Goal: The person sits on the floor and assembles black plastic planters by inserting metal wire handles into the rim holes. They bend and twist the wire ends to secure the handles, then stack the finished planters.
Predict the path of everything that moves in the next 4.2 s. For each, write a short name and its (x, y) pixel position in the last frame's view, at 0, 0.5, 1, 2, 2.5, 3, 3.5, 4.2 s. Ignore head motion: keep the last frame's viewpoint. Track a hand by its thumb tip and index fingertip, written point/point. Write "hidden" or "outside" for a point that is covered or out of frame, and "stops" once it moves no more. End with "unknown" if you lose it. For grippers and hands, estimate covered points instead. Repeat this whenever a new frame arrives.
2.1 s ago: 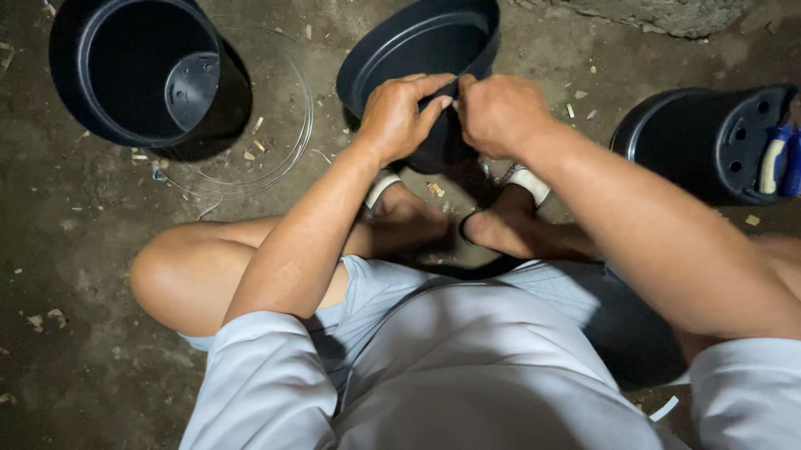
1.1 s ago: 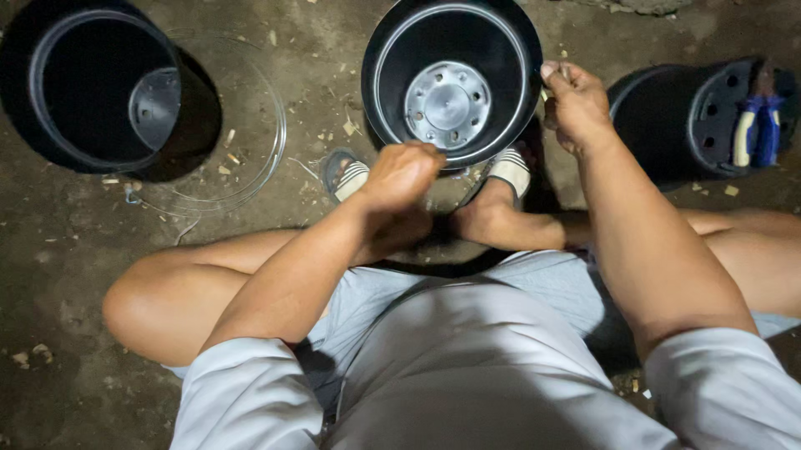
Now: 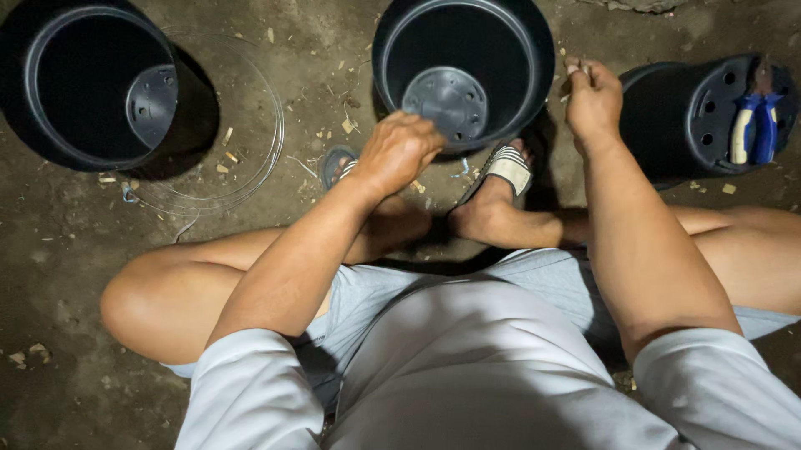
black plastic planter: (462, 69) (435, 80) (436, 80) (426, 79) (438, 85) (431, 78) (444, 93) (438, 83)
small metal piercing tool: hidden (469, 111) (466, 114) (484, 127) (491, 133) (520, 106) (551, 58) (547, 86)
left hand: (437, 150)/(440, 143) (446, 103)/(438, 84) (445, 107)/(440, 89) (449, 117)/(453, 88) (468, 144)/(486, 115) (459, 107)/(458, 72) (360, 89)/(343, 64) (432, 158)/(426, 140)
right hand: (572, 63)/(564, 57) (465, 116)/(463, 106) (460, 118)/(460, 112) (465, 113)/(475, 109) (491, 136)/(490, 150) (494, 112)/(507, 112) (533, 59)/(532, 48) (547, 68)/(542, 64)

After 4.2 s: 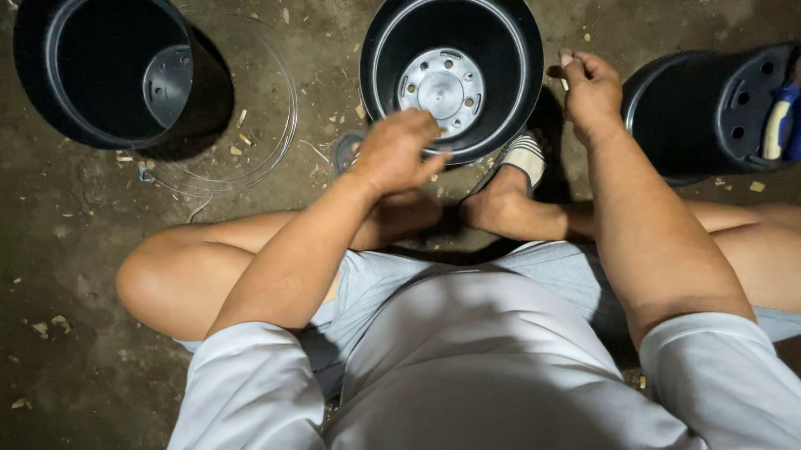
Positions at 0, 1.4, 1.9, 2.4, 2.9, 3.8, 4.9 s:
black plastic planter: (451, 75) (448, 69) (429, 62) (427, 65) (426, 64) (428, 67) (382, 61)
small metal piercing tool: (564, 77) (550, 83) (472, 106) (465, 103) (463, 102) hidden hidden
left hand: (442, 153)/(437, 134) (446, 158)/(447, 158) (440, 86)/(432, 71) (440, 90)/(434, 69) (439, 92)/(434, 72) (451, 117)/(464, 75) (401, 62)/(388, 27)
right hand: (565, 58)/(561, 55) (548, 78)/(540, 83) (465, 110)/(463, 92) (455, 104)/(456, 90) (456, 102)/(456, 90) (472, 105)/(482, 95) (517, 147)/(522, 157)

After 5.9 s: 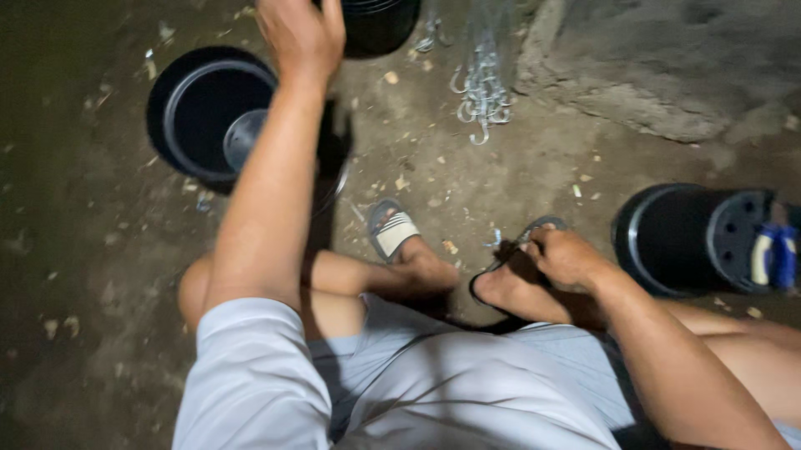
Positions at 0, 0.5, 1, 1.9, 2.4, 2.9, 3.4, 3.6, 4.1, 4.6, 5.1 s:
black plastic planter: (219, 119) (209, 114) (371, 113) (472, 153) (471, 156) (463, 151) (473, 160) (481, 161) (478, 158) (516, 167) (525, 166)
small metal piercing tool: hidden hidden hidden (493, 171) (492, 170) hidden hidden hidden (558, 170) hidden hidden
right hand: (526, 247)/(529, 244) (522, 250)/(528, 246) (524, 244)/(530, 239) (486, 171)/(486, 164) (485, 171)/(486, 164) (488, 168)/(494, 160) (496, 178)/(507, 175) (506, 185)/(512, 183) (534, 168)/(544, 168) (587, 176)/(585, 174) (611, 180)/(602, 173)

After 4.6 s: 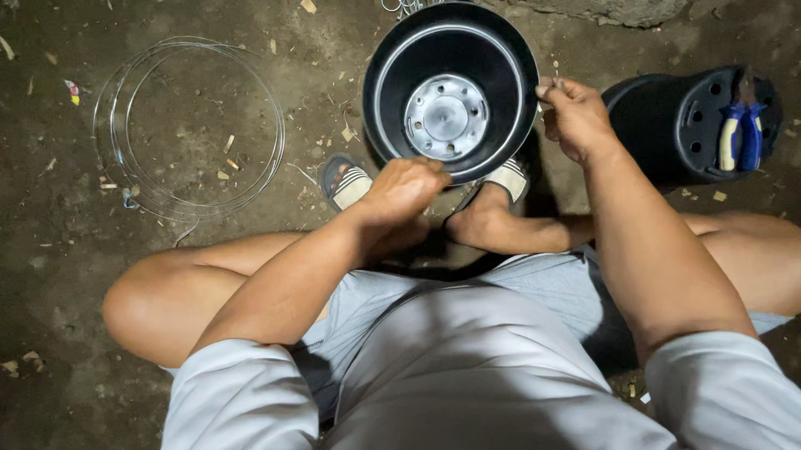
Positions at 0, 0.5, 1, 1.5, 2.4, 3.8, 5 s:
black plastic planter: (451, 95) (460, 92) (458, 90) (437, 87) (434, 88) (430, 86) (456, 97)
small metal piercing tool: hidden hidden hidden (521, 103) (464, 123) (512, 114) (552, 96)
left hand: (422, 200)/(440, 185) (420, 174)/(418, 167) (422, 172)/(419, 168) (444, 118)/(439, 104) (445, 113)/(439, 88) (441, 116)/(434, 81) (442, 182)/(446, 177)
right hand: (538, 93)/(537, 90) (564, 91)/(554, 86) (558, 91)/(551, 95) (517, 105)/(517, 89) (455, 123)/(457, 115) (488, 123)/(497, 112) (537, 91)/(536, 96)

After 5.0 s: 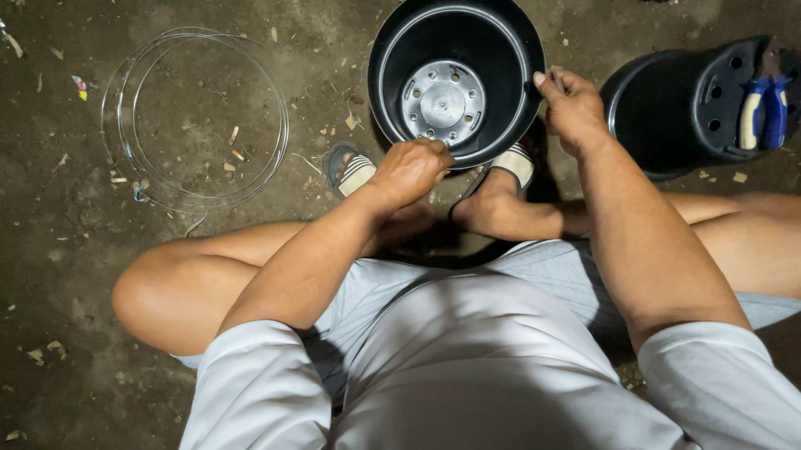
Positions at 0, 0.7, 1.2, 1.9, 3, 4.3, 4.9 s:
black plastic planter: (456, 84) (451, 84) (451, 81) (448, 69) (424, 84) (421, 76) (428, 83)
small metal piercing tool: (554, 80) (551, 77) (547, 80) (545, 87) (459, 116) hidden hidden
left hand: (443, 172)/(447, 167) (432, 176)/(435, 169) (437, 174)/(437, 168) (444, 148)/(443, 145) (437, 101)/(428, 86) (445, 116)/(457, 78) (429, 102)/(422, 62)
right hand: (538, 75)/(538, 80) (555, 71)/(546, 88) (549, 74)/(542, 91) (549, 71)/(546, 77) (450, 117)/(452, 106) (460, 119)/(470, 102) (523, 121)/(526, 123)

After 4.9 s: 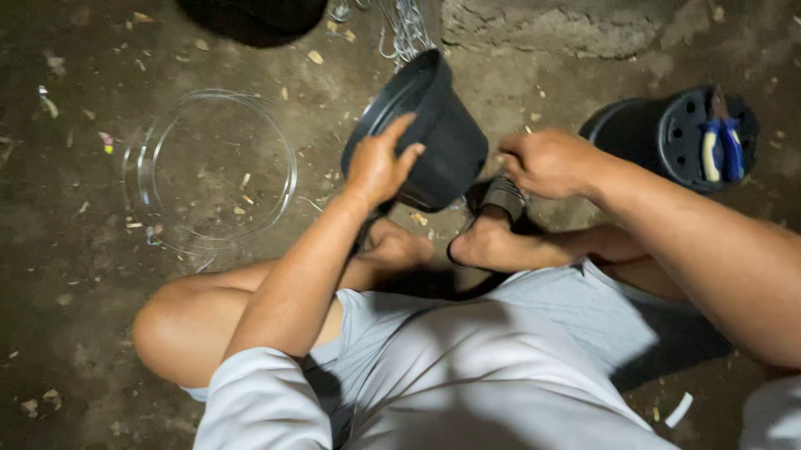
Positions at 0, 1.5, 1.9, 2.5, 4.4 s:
black plastic planter: (419, 131) outside hidden hidden outside
pliers with blue and cream handles: (721, 136) (721, 136) (721, 136) (721, 136) outside
left hand: (421, 147)/(412, 113) outside unknown
right hand: (507, 162)/(509, 163) (480, 181)/(484, 186) (490, 168)/(492, 178) (580, 133)/(593, 115) outside

